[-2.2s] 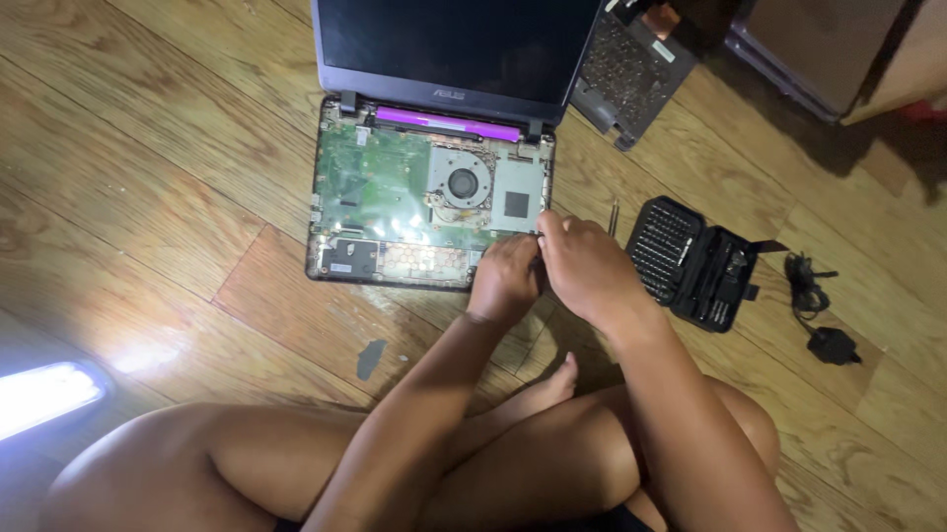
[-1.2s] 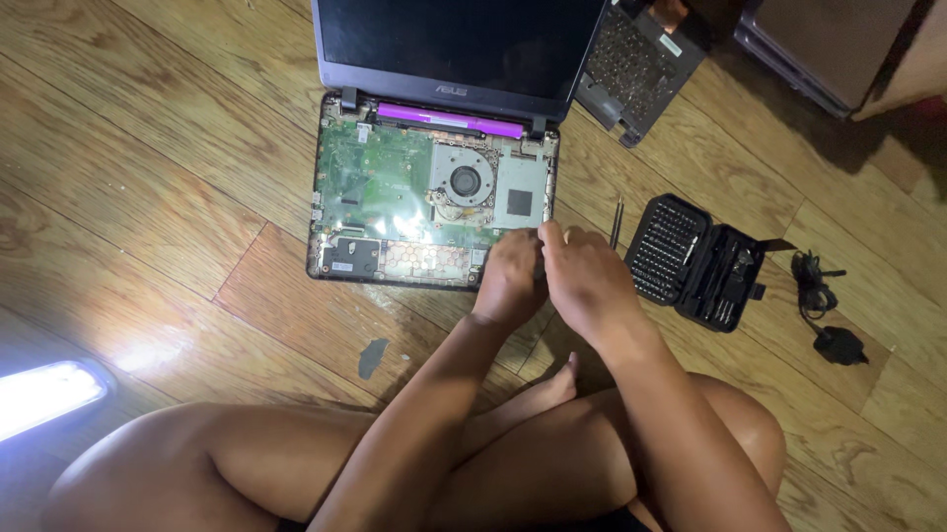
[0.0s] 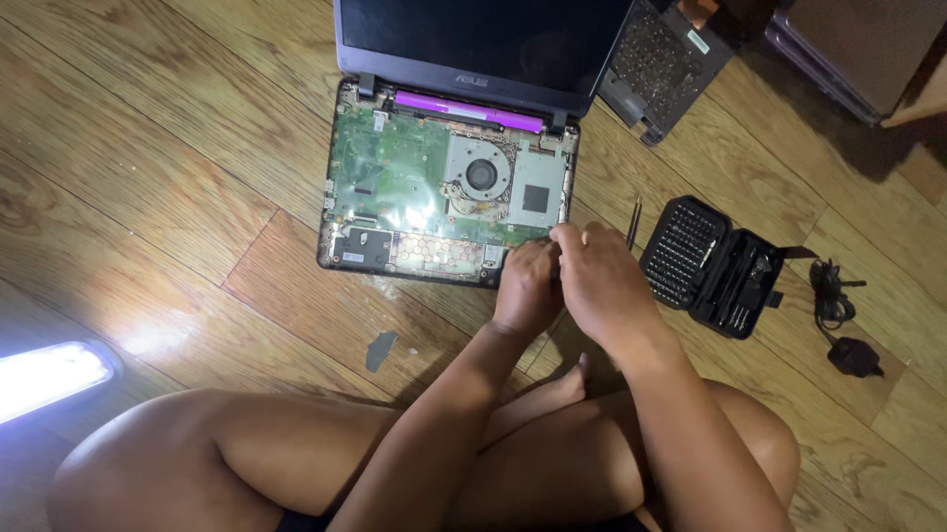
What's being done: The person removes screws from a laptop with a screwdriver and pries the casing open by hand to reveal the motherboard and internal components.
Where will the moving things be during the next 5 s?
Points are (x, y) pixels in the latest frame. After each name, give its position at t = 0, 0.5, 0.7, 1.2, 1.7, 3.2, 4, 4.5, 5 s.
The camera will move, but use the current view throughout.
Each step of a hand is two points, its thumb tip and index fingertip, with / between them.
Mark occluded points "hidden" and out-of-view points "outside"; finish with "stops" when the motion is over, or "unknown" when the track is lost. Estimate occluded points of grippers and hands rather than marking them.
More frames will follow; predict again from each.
gray precision screwdriver: (556, 244) (555, 241) (558, 239) (562, 238) (572, 244) (609, 246) (630, 244) (641, 238) (747, 201)
left hand: (561, 261)/(558, 250) (561, 253)/(552, 244) (564, 258)/(556, 246) (561, 257)/(553, 243) (539, 284)/(523, 247) (532, 282)/(519, 244) (522, 241)/(532, 232) (539, 242)/(546, 235) (595, 171)/(601, 176)
right hand: (559, 252)/(567, 233) (555, 251)/(568, 236) (557, 252)/(569, 232) (561, 249)/(571, 227) (572, 245)/(583, 222) (635, 248)/(634, 244) (680, 236)/(667, 239) (680, 233)/(667, 234) (794, 215)/(772, 209)

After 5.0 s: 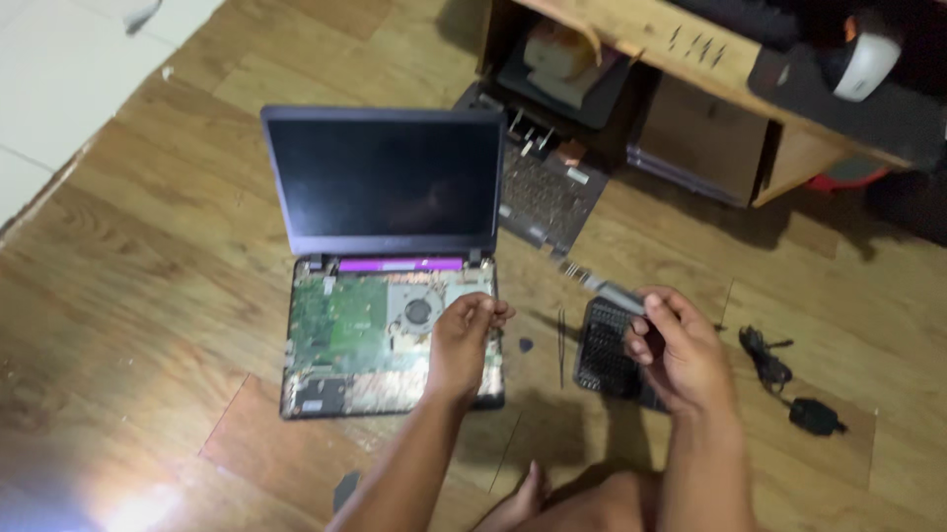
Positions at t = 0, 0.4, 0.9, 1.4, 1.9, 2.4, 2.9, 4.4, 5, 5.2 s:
gray precision screwdriver: (614, 294) (659, 212) (607, 238) (609, 237) (598, 235) (461, 332) (459, 369) (504, 353) (415, 369) (391, 368)
left hand: (494, 296)/(503, 297) (630, 116)/(622, 109) (675, 30)/(667, 29) (671, 37)/(666, 35) (616, 96)/(612, 65) (385, 383)/(371, 357) (432, 419)/(427, 370) (430, 399)/(428, 372) (414, 406)/(374, 371) (406, 408)/(378, 368)
right hand: (650, 298)/(636, 296) (662, 233)/(646, 223) (610, 267)/(600, 243) (614, 271)/(600, 253) (604, 259)/(595, 242) (476, 359)/(475, 339) (460, 380)/(470, 366) (502, 362)/(511, 347) (417, 376)/(422, 364) (396, 375)/(402, 366)

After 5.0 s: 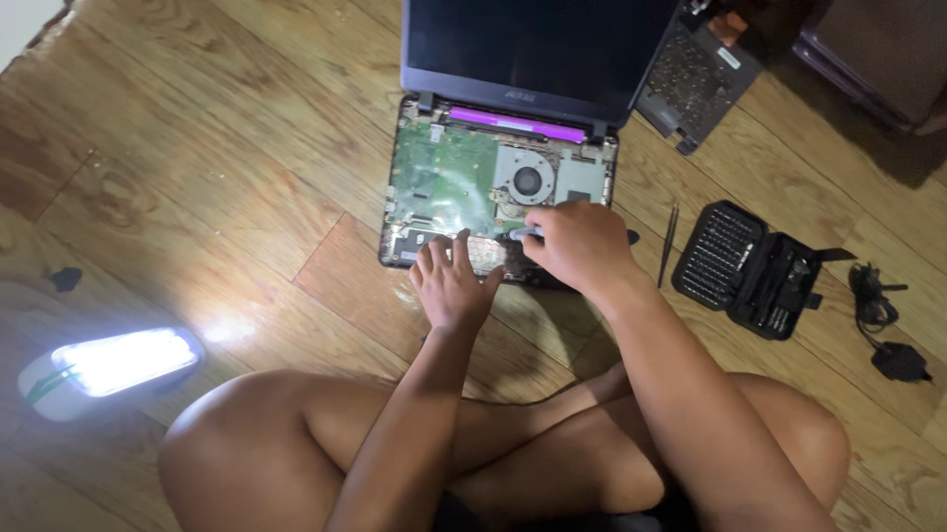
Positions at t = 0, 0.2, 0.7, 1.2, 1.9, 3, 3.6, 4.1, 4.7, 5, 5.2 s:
gray precision screwdriver: (524, 232) (498, 226) (493, 230) (482, 228) hidden hidden hidden hidden (468, 236) (480, 228) (481, 229)
left hand: (500, 272)/(464, 231) (491, 273)/(469, 228) (492, 275)/(473, 231) (489, 269)/(473, 242) (480, 252)/(473, 239) (485, 247)/(474, 222) (478, 248)/(471, 226) (475, 252)/(469, 228) (481, 252)/(470, 231) (476, 258)/(456, 214) (473, 261)/(454, 219)
right hand: (526, 239)/(532, 229) (504, 234)/(509, 227) (498, 234)/(510, 229) (501, 233)/(508, 236) (480, 237)/(484, 223) (475, 233)/(476, 215) (471, 241)/(472, 217) (467, 235)/(469, 211) (473, 238)/(471, 218) (477, 234)/(485, 210) (479, 232)/(486, 207)

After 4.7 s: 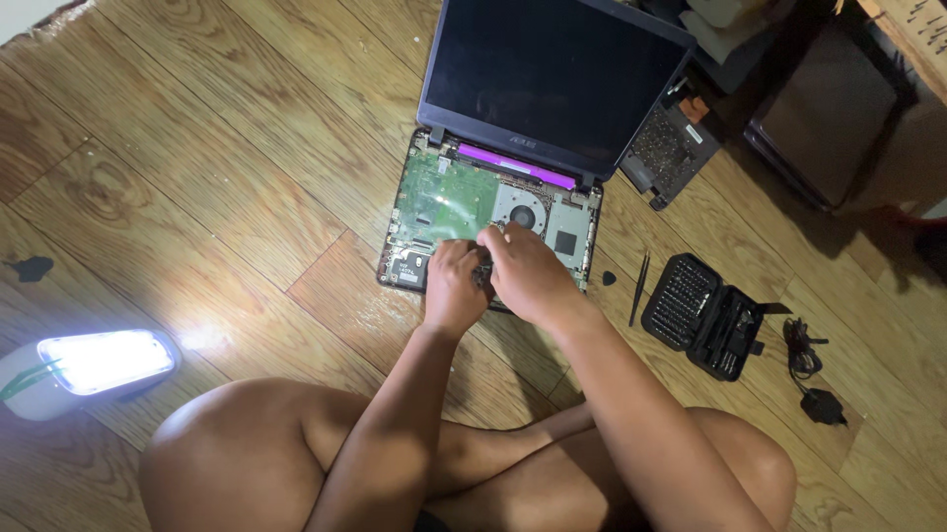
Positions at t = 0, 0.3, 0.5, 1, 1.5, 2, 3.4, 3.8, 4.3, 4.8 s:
gray precision screwdriver: (484, 254) (496, 248) (496, 249) (496, 241) (498, 246) (494, 248) (607, 277) (639, 265) (791, 254) (803, 250)
tiny laptop screw: hidden hidden hidden hidden hidden hidden (552, 238) (606, 213) hidden hidden
left hand: (488, 272)/(482, 250) (480, 277)/(468, 233) (476, 279)/(464, 238) (478, 282)/(453, 240) (479, 283)/(452, 240) (480, 286)/(451, 244) (554, 241)/(559, 233) (600, 214)/(600, 212) (864, 29)/(853, 23) outside
right hand: (488, 257)/(490, 238) (493, 254)/(502, 232) (495, 252)/(504, 230) (500, 241)/(508, 222) (495, 248)/(507, 229) (495, 254)/(502, 233) (635, 290)/(622, 279) (670, 281)/(655, 270) (800, 277)/(784, 271) (817, 274)/(796, 248)

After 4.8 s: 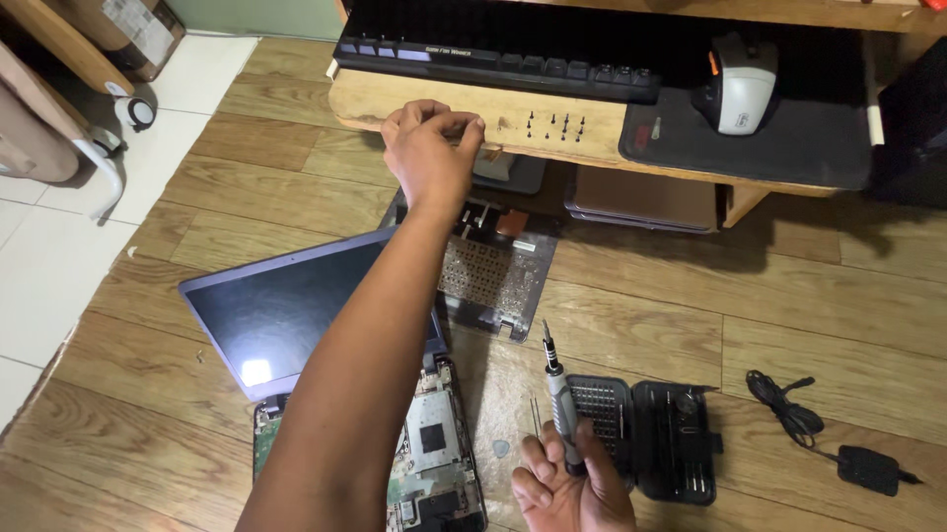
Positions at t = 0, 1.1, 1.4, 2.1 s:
gray precision screwdriver: (561, 402) (311, 513) outside outside
left hand: (479, 129)/(471, 129) (214, 519)/(230, 511) outside outside/(248, 519)
right hand: (587, 425)/(555, 403) (319, 518)/(329, 495) outside outside/(244, 531)

